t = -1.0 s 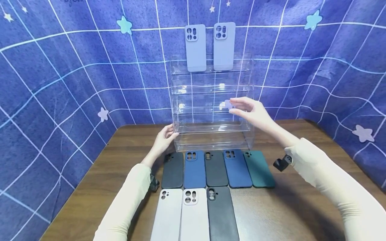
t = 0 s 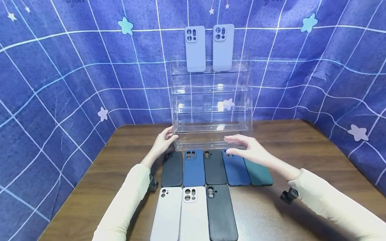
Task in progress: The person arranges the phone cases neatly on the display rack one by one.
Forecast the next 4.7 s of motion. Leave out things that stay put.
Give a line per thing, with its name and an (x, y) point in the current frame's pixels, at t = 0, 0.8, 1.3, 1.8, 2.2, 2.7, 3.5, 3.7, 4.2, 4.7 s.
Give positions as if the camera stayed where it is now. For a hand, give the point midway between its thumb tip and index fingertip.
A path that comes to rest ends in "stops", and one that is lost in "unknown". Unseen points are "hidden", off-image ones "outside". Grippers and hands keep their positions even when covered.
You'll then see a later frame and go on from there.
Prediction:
black phone case: (221, 212) (221, 212) (221, 212) (221, 212) (221, 212) (224, 218) (224, 219) (224, 217) (224, 213) (226, 206)
right hand: (222, 144) (213, 174) (214, 188) (217, 189) (221, 193) (222, 196) (225, 202) (225, 200) (221, 189) (223, 180)

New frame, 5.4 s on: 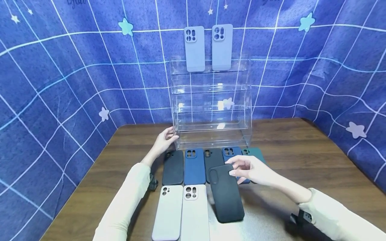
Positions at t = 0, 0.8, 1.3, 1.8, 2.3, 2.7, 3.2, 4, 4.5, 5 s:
black phone case: (226, 193) (228, 169) (229, 151) (232, 126) (231, 106) (233, 93) (232, 79) (230, 62) (226, 64) (226, 68)
right hand: (223, 168) (229, 146) (233, 129) (236, 106) (237, 86) (239, 74) (239, 60) (239, 49) (233, 48) (232, 54)

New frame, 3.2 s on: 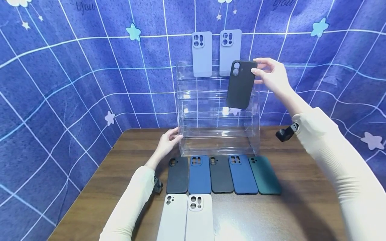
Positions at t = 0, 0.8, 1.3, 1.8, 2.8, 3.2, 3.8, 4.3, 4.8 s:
black phone case: (241, 85) (239, 68) (235, 69) (234, 74) stops
right hand: (249, 66) (248, 54) (242, 53) (240, 59) (250, 81) (248, 92) (238, 109) (229, 126) (218, 143)

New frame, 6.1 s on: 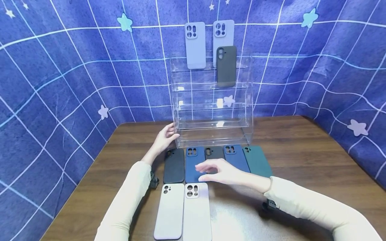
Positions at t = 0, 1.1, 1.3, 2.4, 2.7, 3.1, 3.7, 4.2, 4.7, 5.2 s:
pale pink phone case with large camera cutout: (197, 212) (197, 212) (197, 215) (199, 214) (200, 208) (201, 202) (203, 197) (205, 192) (206, 178) (208, 150)
right hand: (194, 173) (199, 190) (200, 194) (204, 194) (201, 186) (201, 179) (202, 173) (203, 168) (206, 156) (212, 130)

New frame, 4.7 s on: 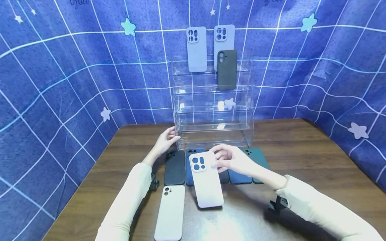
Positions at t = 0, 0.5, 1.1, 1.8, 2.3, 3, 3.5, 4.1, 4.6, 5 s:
pale pink phone case with large camera cutout: (206, 179) (209, 152) (211, 130) (212, 109) (209, 89) (206, 72) (204, 62) (199, 68) stops
right hand: (207, 158) (213, 132) (217, 111) (217, 91) (216, 72) (212, 55) (211, 48) (205, 54) (207, 63) (208, 67)

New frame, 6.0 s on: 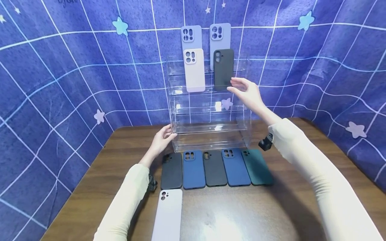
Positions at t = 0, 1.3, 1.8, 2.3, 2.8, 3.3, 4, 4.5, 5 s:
left hand: (170, 129) (170, 131) (170, 132) (170, 133) (167, 138) (161, 156) (161, 181) (158, 193) (161, 198)
right hand: (226, 83) (246, 115) (244, 122) (244, 127) stops

